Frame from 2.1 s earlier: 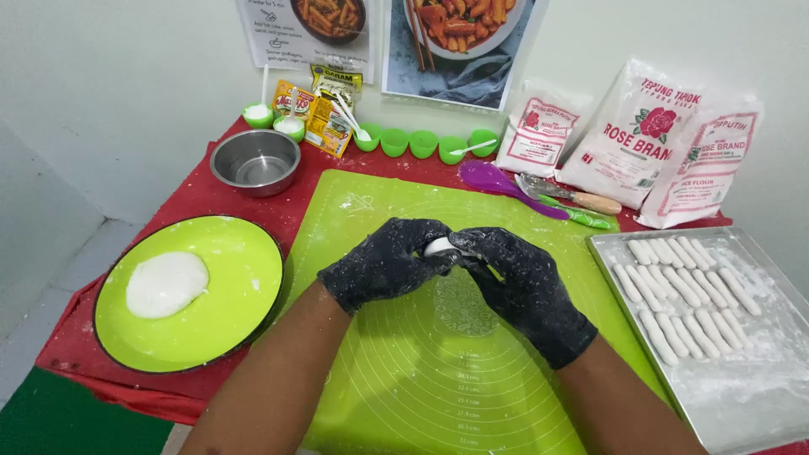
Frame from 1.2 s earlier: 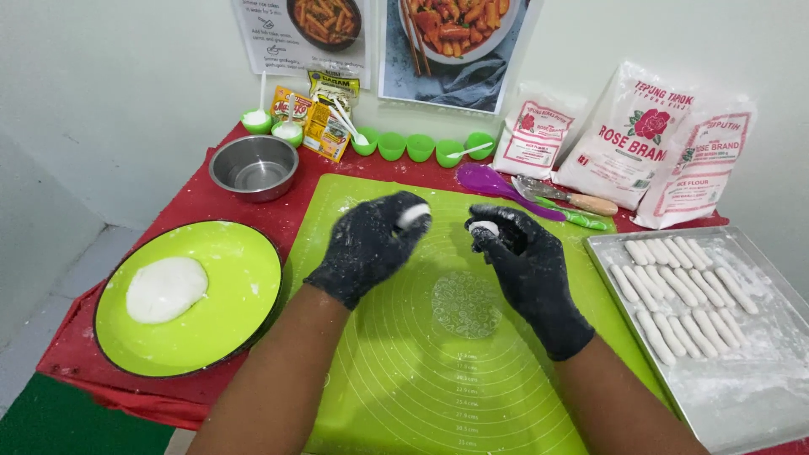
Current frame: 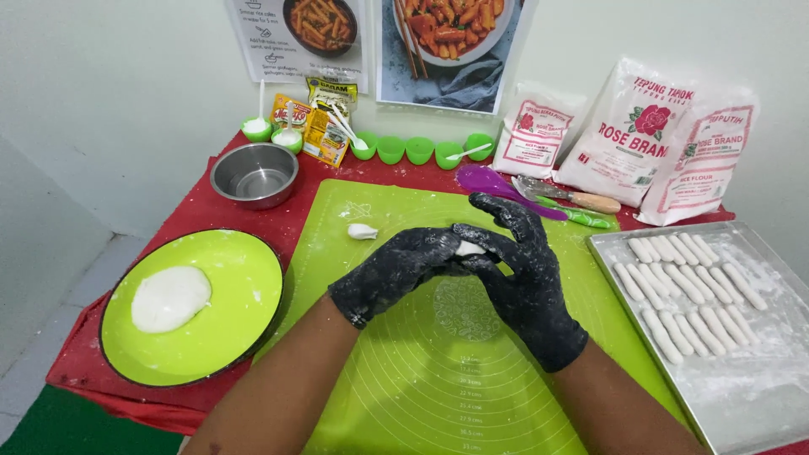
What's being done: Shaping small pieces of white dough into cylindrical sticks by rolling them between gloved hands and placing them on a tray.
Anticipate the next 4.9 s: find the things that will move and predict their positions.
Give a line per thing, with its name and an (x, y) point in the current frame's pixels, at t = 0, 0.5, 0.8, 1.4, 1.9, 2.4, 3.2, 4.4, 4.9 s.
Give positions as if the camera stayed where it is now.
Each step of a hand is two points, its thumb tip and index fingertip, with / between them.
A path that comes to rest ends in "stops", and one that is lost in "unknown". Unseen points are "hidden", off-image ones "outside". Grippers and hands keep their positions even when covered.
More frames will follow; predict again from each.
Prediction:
small white dough piece: (469, 249) (472, 250) (474, 250) (462, 258) (462, 242) (463, 249) (464, 239) (411, 252) (411, 253)
left hand: (446, 244)/(458, 235) (464, 263)/(464, 239) (469, 249)/(473, 237) (462, 237)/(467, 237) (465, 244)/(471, 233) (466, 244)/(471, 227) (466, 237)/(473, 219) (360, 192)/(429, 176) (378, 193)/(443, 184)
right hand: (464, 250)/(459, 225) (447, 268)/(455, 244) (456, 258)/(461, 229) (448, 269)/(456, 235) (451, 254)/(458, 222) (446, 260)/(455, 228) (456, 252)/(465, 220) (421, 287)/(409, 240) (412, 297)/(407, 239)

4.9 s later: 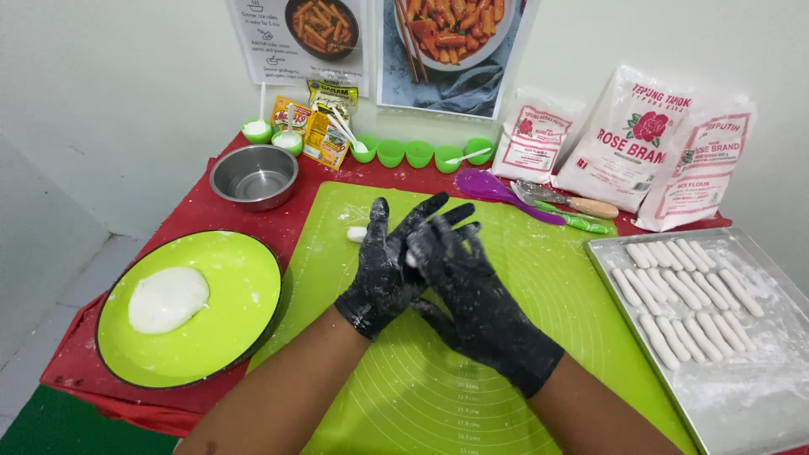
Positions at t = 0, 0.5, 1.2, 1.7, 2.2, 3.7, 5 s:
small white dough piece: (412, 257) (413, 252) (393, 258) hidden hidden hidden (397, 251)
left hand: (380, 196)/(444, 188) (377, 191)/(440, 180) (347, 189)/(406, 167) (351, 195)/(404, 172) (362, 196)/(415, 175) (370, 196)/(435, 181) (336, 190)/(396, 161)
right hand: (412, 301)/(408, 243) (417, 298)/(412, 244) (412, 316)/(393, 267) (410, 320)/(390, 276) (407, 312)/(395, 261) (417, 303)/(406, 248) (416, 309)/(400, 261)

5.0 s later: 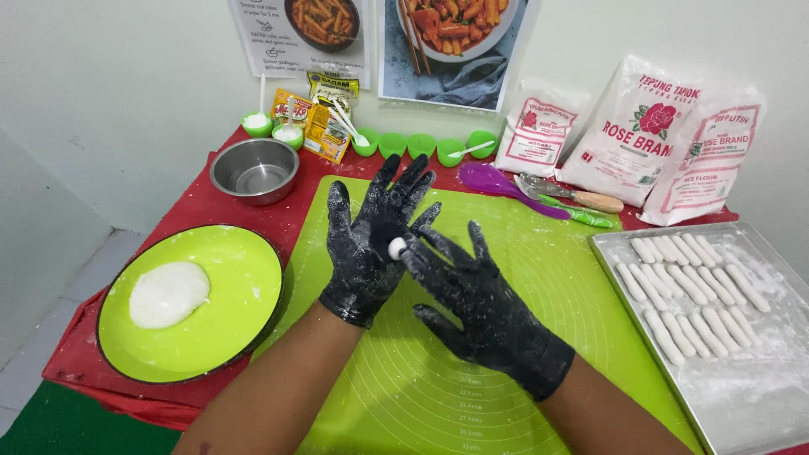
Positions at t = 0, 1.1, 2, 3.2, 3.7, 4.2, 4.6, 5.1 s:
small white dough piece: (398, 248) (418, 241) (401, 241) (406, 238) (409, 237) (406, 245) (411, 236) (412, 236)
left hand: (336, 185)/(397, 156) (367, 188)/(432, 172) (345, 184)/(408, 157) (336, 186)/(397, 156) (336, 192)/(388, 160) stops
right hand: (418, 306)/(401, 258) (421, 297)/(425, 235) (417, 305)/(406, 253) (421, 302)/(406, 246) (422, 303)/(412, 244) (428, 298)/(410, 254) (423, 291)/(415, 238) (422, 294)/(419, 238)

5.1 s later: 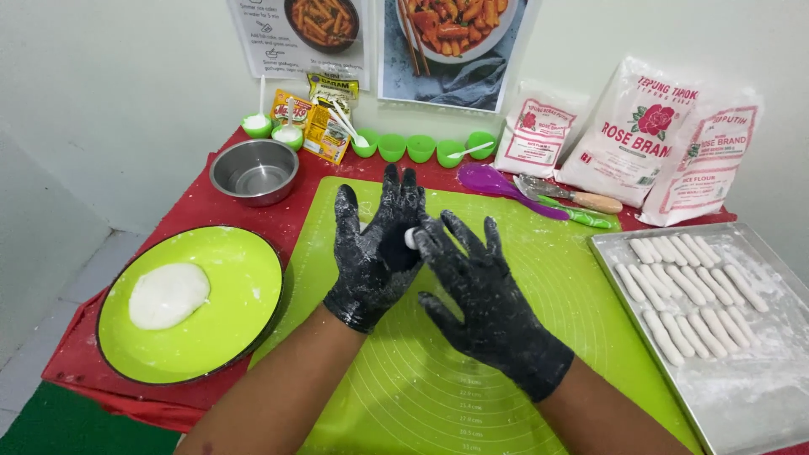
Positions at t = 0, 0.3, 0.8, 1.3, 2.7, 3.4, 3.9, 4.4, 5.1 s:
small white dough piece: (412, 238) (396, 255) (396, 256) (398, 254) (413, 258) (477, 250) (476, 249) (472, 252) (473, 278)
left hand: (340, 194)/(390, 166) (342, 192)/(392, 166) (338, 188)/(395, 161) (330, 185)/(388, 155) (363, 191)/(414, 173) (467, 239)/(478, 211) (480, 263)/(477, 217) (481, 264)/(473, 204) (485, 294)/(490, 220)
right hand: (422, 295)/(419, 240) (415, 322)/(388, 283) (422, 309)/(397, 272) (423, 306)/(399, 264) (436, 277)/(416, 256) (462, 255)/(478, 238) (466, 258)/(475, 224) (465, 261)/(468, 233) (462, 287)/(461, 262)

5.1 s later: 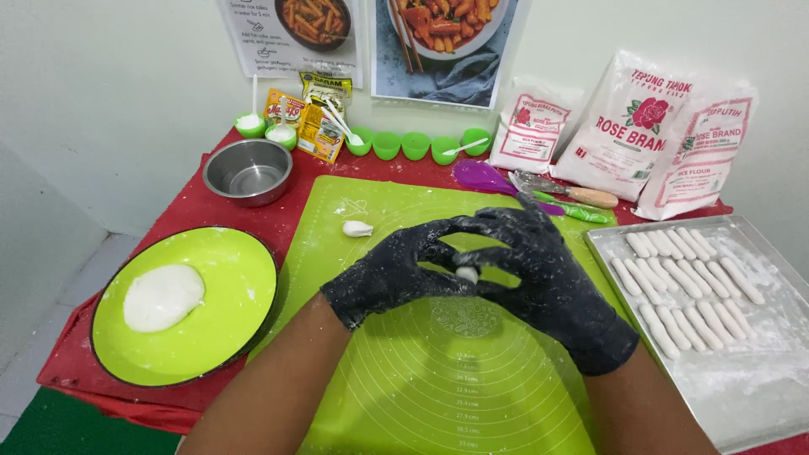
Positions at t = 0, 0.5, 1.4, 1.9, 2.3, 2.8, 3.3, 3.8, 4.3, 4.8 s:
small white dough piece: (466, 274) (467, 262) (455, 281) (463, 267) (463, 263) (463, 264) (466, 250) (482, 268) (488, 288) (479, 272)
left hand: (478, 290)/(483, 216) (481, 273)/(479, 206) (464, 294)/(470, 216) (472, 284)/(478, 211) (470, 279)/(472, 213) (466, 271)/(462, 198) (465, 263)/(457, 196) (445, 234)/(440, 199) (446, 264)/(453, 235) (446, 273)/(452, 247)
right hand: (456, 283)/(454, 258) (455, 275)/(454, 242) (453, 291)/(439, 266) (448, 276)/(446, 254) (453, 269)/(451, 246) (453, 271)/(454, 239) (451, 273)/(457, 229) (473, 278)/(472, 253) (507, 285)/(490, 255) (472, 284)/(472, 260)

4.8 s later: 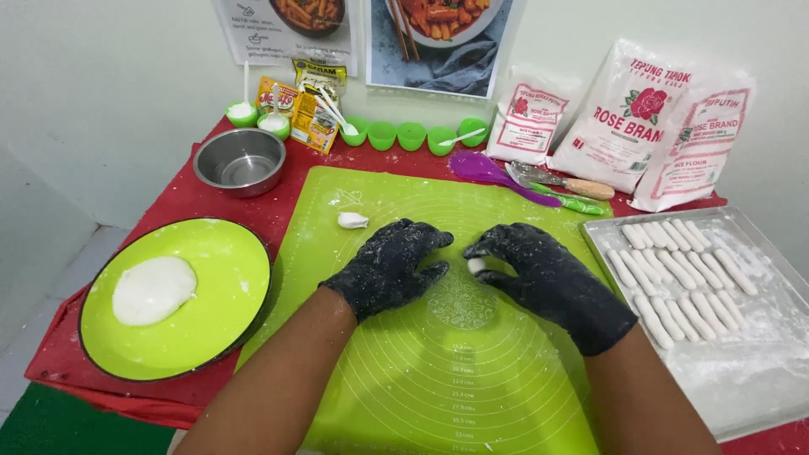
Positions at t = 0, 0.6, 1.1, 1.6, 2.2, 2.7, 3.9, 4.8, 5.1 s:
small white dough piece: (477, 265) (471, 278) (482, 297) (466, 273) (476, 290) (468, 276) (483, 304) (465, 275) (487, 304)
left hand: (444, 266)/(450, 240) (440, 273)/(449, 237) (447, 294)/(449, 239) (453, 320)/(439, 232) (449, 330)/(440, 232) (442, 336)/(441, 235) stops
right hand: (470, 277)/(470, 253) (491, 300)/(460, 253) (514, 339)/(483, 293) (465, 306)/(459, 243) (472, 362)/(479, 284) (452, 321)/(464, 253) (485, 386)/(481, 305) (453, 324)/(458, 255) (493, 397)/(492, 308)

